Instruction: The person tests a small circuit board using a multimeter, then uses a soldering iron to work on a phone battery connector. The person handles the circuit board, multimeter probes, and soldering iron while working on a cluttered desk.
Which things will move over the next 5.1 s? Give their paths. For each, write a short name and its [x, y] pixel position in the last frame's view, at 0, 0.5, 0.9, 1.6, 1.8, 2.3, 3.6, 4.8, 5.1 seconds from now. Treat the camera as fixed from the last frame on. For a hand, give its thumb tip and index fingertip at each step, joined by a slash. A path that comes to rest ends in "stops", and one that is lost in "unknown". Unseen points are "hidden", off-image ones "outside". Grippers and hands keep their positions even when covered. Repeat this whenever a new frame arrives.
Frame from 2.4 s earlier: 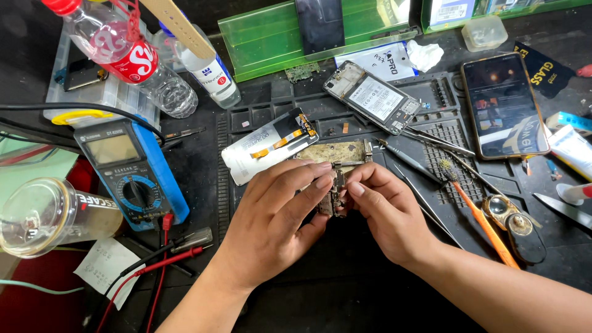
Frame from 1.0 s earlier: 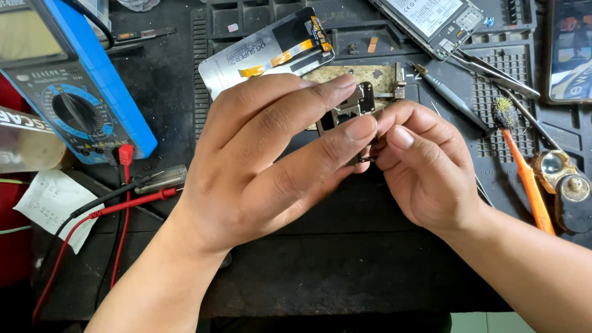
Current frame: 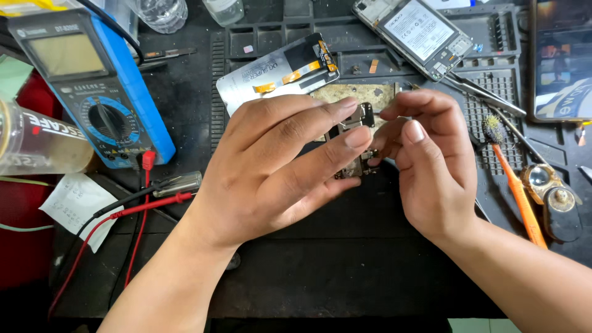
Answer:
small phone circuit board: [355, 143] [358, 117] [355, 123] [322, 130] [340, 130] [459, 25] [434, 35] stops
phone screen panel with orange flex cable: [278, 75] [278, 75] [278, 75] [278, 75] [278, 75] [289, 67] [290, 73] [357, 184] [354, 192]
stained metal circuit board holder: [356, 99] [356, 99] [356, 99] [356, 99] [356, 99] [356, 99] [355, 114] [360, 120] [355, 123]
left hand: [363, 169]/[359, 142] [345, 164]/[364, 138] [338, 161]/[363, 136] [337, 155]/[322, 102] [362, 167]/[351, 117] [279, 90]/[292, 85] [286, 116]/[266, 44] [346, 225]/[360, 174] [349, 199]/[338, 154]
right hand: [414, 135]/[401, 110] [400, 143]/[378, 102] [373, 167]/[377, 100] [370, 155]/[358, 158] [365, 147]/[361, 156] [471, 47]/[482, 48] [382, 127]/[385, 108] [462, 68]/[474, 71] [400, 121]/[405, 102]

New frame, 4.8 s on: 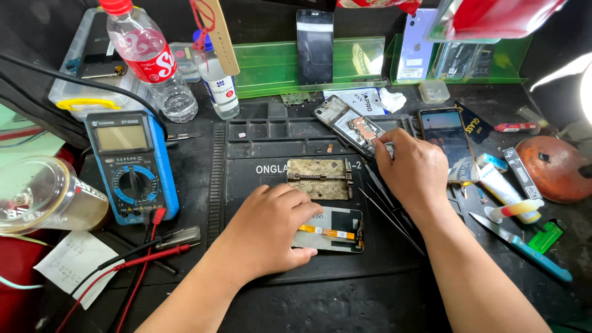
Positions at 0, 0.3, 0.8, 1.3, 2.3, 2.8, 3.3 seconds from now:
stained metal circuit board holder: [319, 179] [316, 181] [303, 173] [260, 131] stops
left hand: [314, 258]/[322, 217] [315, 231]/[305, 202] [247, 163]/[246, 161] [212, 172]/[225, 169] [234, 217]/[243, 204] unknown
right hand: [380, 148]/[388, 149] [345, 179]/[347, 167] [316, 180]/[318, 174] [269, 137]/[274, 130] [354, 124]/[367, 117] [387, 225]/[396, 208] [414, 236]/[407, 235]

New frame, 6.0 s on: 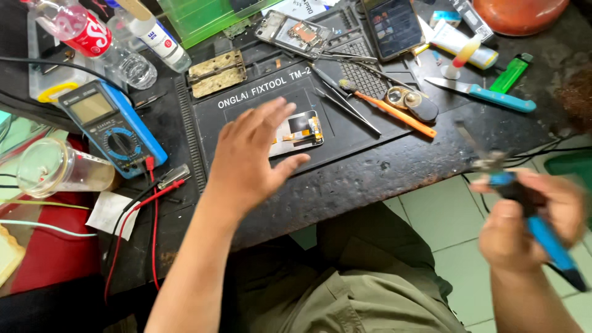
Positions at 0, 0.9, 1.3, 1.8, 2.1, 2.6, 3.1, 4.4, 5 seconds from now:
blue and black soldering iron: [525, 211] [423, 167] [426, 169] [410, 168] [380, 165] [363, 166] [369, 164] [363, 163] [360, 163]
left hand: [305, 161]/[294, 119] [284, 157]/[278, 128] [288, 159]/[279, 128] [288, 154]/[292, 124] [291, 164]/[302, 132] [287, 146]/[299, 131] [286, 137]/[293, 129] [287, 145]/[294, 126] [286, 146]/[294, 125]
right hand: [515, 210]/[537, 184] [408, 169]/[419, 160] [407, 169]/[418, 159] [393, 165]/[406, 162] [360, 162]/[374, 152] [349, 167]/[358, 156] [351, 169]/[365, 153] [346, 160]/[360, 154] [341, 160]/[354, 154]

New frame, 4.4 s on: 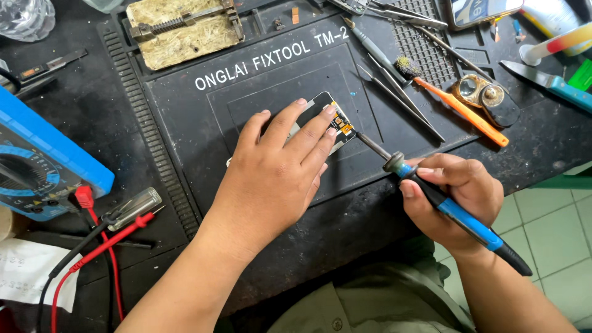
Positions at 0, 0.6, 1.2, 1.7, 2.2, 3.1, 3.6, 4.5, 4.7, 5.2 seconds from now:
blue and black soldering iron: [437, 199] [433, 199] [428, 201] [423, 209] [422, 209] [422, 210] [419, 213] [420, 213] [418, 212] [406, 215]
right hand: [406, 190]/[429, 184] [399, 189]/[421, 184] [396, 189]/[416, 187] [390, 194]/[414, 192] [391, 195]/[414, 194] [391, 195]/[413, 193] [388, 197]/[410, 196] [389, 197]/[411, 196] [388, 197]/[408, 195] [380, 202]/[400, 201]

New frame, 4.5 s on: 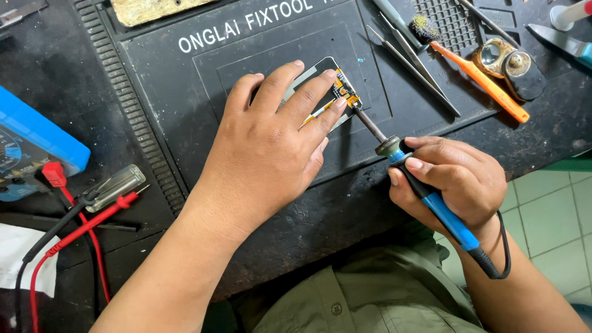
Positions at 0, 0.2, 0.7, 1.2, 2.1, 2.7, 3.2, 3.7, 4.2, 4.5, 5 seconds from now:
blue and black soldering iron: [428, 194] [426, 194] [413, 197] [415, 197] [417, 197] [419, 196] [417, 196] [418, 196] [417, 195] [418, 194] [438, 205]
right hand: [394, 177]/[419, 176] [393, 177]/[417, 174] [384, 182]/[407, 181] [387, 182]/[408, 180] [387, 182]/[409, 178] [388, 183]/[411, 179] [387, 181]/[408, 177] [387, 181]/[409, 177] [386, 181]/[409, 177] [386, 179]/[409, 175] [416, 195]/[447, 197]

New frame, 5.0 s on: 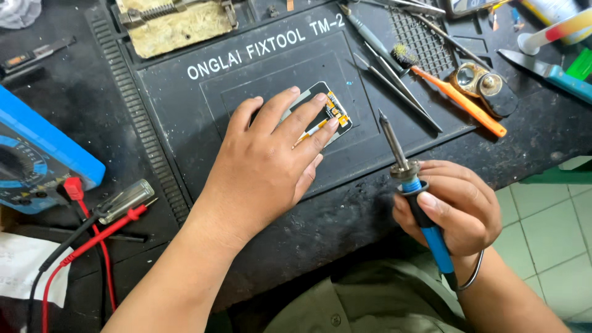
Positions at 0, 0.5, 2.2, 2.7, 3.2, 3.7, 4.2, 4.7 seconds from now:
phone screen panel with orange flex cable: [310, 117] [308, 118] [284, 130] stops
blue and black soldering iron: [421, 213] [426, 215] [488, 198] [523, 208] [501, 218] [450, 239] outside outside
yellow and red flux tube: [553, 34] [553, 34] [553, 34] [553, 34] [553, 34] [553, 34] [553, 34] [562, 19]
right hand: [401, 204]/[427, 205] [405, 207]/[435, 213] [504, 251]/[472, 225] [533, 231]/[505, 213] [481, 241]/[503, 215] [449, 248]/[469, 247] outside outside

